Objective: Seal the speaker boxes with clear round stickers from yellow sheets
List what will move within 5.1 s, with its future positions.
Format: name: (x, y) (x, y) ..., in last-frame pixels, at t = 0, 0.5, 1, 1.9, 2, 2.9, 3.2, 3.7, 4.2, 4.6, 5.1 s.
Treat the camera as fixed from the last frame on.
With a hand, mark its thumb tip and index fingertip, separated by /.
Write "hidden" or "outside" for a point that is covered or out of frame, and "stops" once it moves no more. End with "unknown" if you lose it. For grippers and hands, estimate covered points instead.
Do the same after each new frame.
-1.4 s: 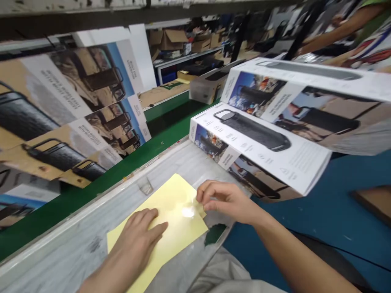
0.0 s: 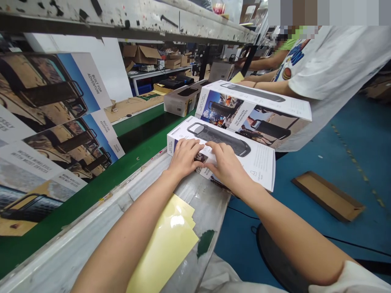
white speaker box: (222, 150) (221, 153) (222, 153) (215, 167) (207, 167) (200, 168) (200, 168) (200, 168) (200, 168) (200, 168) (195, 156)
clear round sticker: hidden hidden hidden hidden hidden hidden hidden hidden hidden (205, 250) (281, 187)
left hand: (207, 165)/(204, 148) (204, 166)/(203, 146) (200, 165)/(207, 151) (170, 155)/(165, 144) (158, 159)/(153, 146) (156, 239)/(163, 240) (156, 239)/(163, 239) (157, 240)/(165, 240) (156, 243)/(169, 239) (159, 242)/(177, 240) (268, 182)/(243, 154)
right hand: (208, 161)/(204, 145) (206, 154)/(207, 148) (215, 153)/(210, 149) (243, 192)/(254, 170) (243, 200)/(252, 173) (176, 244)/(177, 252) (176, 247)/(174, 249) (181, 247)/(175, 251) (182, 244)/(174, 254) (207, 258)/(211, 259) (291, 188)/(286, 184)

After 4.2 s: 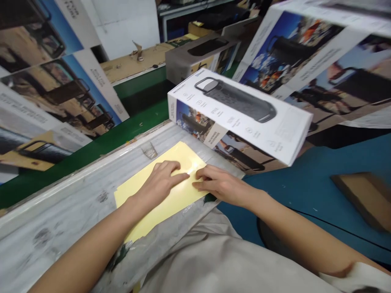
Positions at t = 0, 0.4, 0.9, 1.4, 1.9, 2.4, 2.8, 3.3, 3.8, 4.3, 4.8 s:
white speaker box: (237, 120) (237, 120) (230, 110) (240, 111) (246, 114) (252, 112) (242, 110) (244, 109) (247, 120) (237, 123) (237, 123)
clear round sticker: hidden (226, 188) (348, 151) (344, 137) (373, 127) (342, 133) (332, 127) (314, 134) hidden hidden hidden
left hand: (177, 179)/(188, 179) (180, 178)/(195, 181) (324, 146)/(301, 111) (303, 141)/(299, 123) (304, 142)/(300, 126) (305, 142)/(300, 127) (303, 142)/(300, 124) (304, 140)/(315, 119) (275, 112)/(249, 121) (169, 176)/(171, 171) (165, 174)/(170, 171)
right hand: (200, 184)/(192, 189) (227, 193)/(231, 195) (367, 152)/(357, 148) (355, 132)/(350, 137) outside (361, 125)/(341, 138) (339, 123)/(357, 112) (310, 146)/(291, 131) (355, 175)/(347, 167) (188, 175)/(185, 180) (187, 176)/(182, 180)

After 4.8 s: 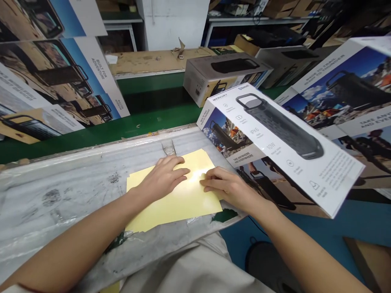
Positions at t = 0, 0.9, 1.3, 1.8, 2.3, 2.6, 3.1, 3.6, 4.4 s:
white speaker box: (276, 146) (279, 157) (281, 143) (278, 140) (278, 141) (277, 142) (278, 143) (276, 148) (280, 143)
clear round sticker: hidden (311, 105) (241, 69) (230, 73) (243, 64) (233, 73) (230, 79) (228, 84) hidden
left hand: (185, 176)/(188, 174) (248, 94)/(234, 95) (248, 93)/(234, 98) (248, 90)/(236, 96) (247, 92)/(235, 97) (247, 92)/(235, 98) (247, 93)/(233, 98) (243, 96)/(231, 100) (222, 86)/(214, 91)
right hand: (207, 185)/(200, 187) (319, 104)/(310, 99) (245, 74)/(242, 68) (236, 77)/(232, 72) (248, 64)/(248, 61) (240, 74)/(239, 69) (237, 80)/(232, 73) (242, 87)/(227, 86) (217, 191)/(207, 193)

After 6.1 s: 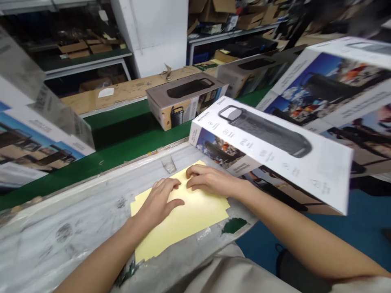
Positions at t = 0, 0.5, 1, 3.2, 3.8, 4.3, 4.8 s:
white speaker box: (266, 151) (266, 151) (252, 153) (249, 143) (184, 148) outside outside
clear round sticker: (189, 186) (301, 222) (296, 101) hidden hidden hidden hidden
left hand: (181, 199)/(179, 189) (231, 152)/(233, 160) (267, 106)/(269, 113) (210, 109)/(195, 100) outside/(32, 202) unknown
right hand: (191, 185)/(187, 189) (311, 213)/(313, 225) (297, 104)/(304, 95) unknown

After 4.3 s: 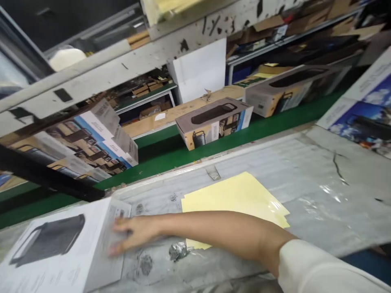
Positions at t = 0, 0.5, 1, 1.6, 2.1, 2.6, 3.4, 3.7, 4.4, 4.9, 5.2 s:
white speaker box: (58, 248) (90, 247) stops
yellow sticker sheet: (232, 203) (232, 203) (232, 203) (232, 203) (232, 203) (232, 203) (232, 203) (232, 203) (232, 203) (232, 203) (232, 217)
clear round sticker: hidden hidden hidden hidden hidden (247, 186) (201, 128) (197, 129) hidden hidden hidden
right hand: (103, 262)/(113, 226) (269, 194)/(262, 189) (257, 190)/(250, 193) (240, 184)/(243, 191) (244, 184)/(243, 192) (246, 184)/(252, 189) (204, 127)/(199, 124) (199, 128)/(193, 125) (198, 124)/(197, 122) (235, 251)/(219, 227) (238, 251)/(224, 237)

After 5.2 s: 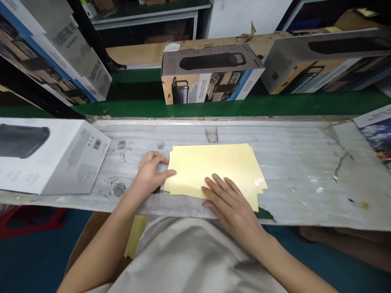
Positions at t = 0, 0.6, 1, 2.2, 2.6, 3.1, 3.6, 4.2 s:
brown speaker box: (211, 72) (211, 72) (211, 72) (211, 72) (211, 72) (192, 77) (201, 83) (196, 88)
yellow sticker sheet: (211, 175) (146, 205) (124, 237) (117, 216) hidden hidden hidden hidden
clear round sticker: hidden hidden hidden hidden hidden (200, 132) (172, 70) (133, 64)
left hand: (172, 173)/(167, 166) (93, 222)/(93, 221) (123, 237)/(120, 249) (179, 166)/(180, 147) (182, 170)/(178, 147) (188, 85)/(189, 59) (174, 57)/(172, 52) (146, 70)/(146, 66)
right hand: (208, 200)/(201, 187) (204, 202)/(192, 195) (191, 203)/(189, 187) (179, 151)/(176, 156) (182, 148)/(182, 155) (200, 122)/(206, 130) (169, 55)/(174, 68) (133, 63)/(132, 57)

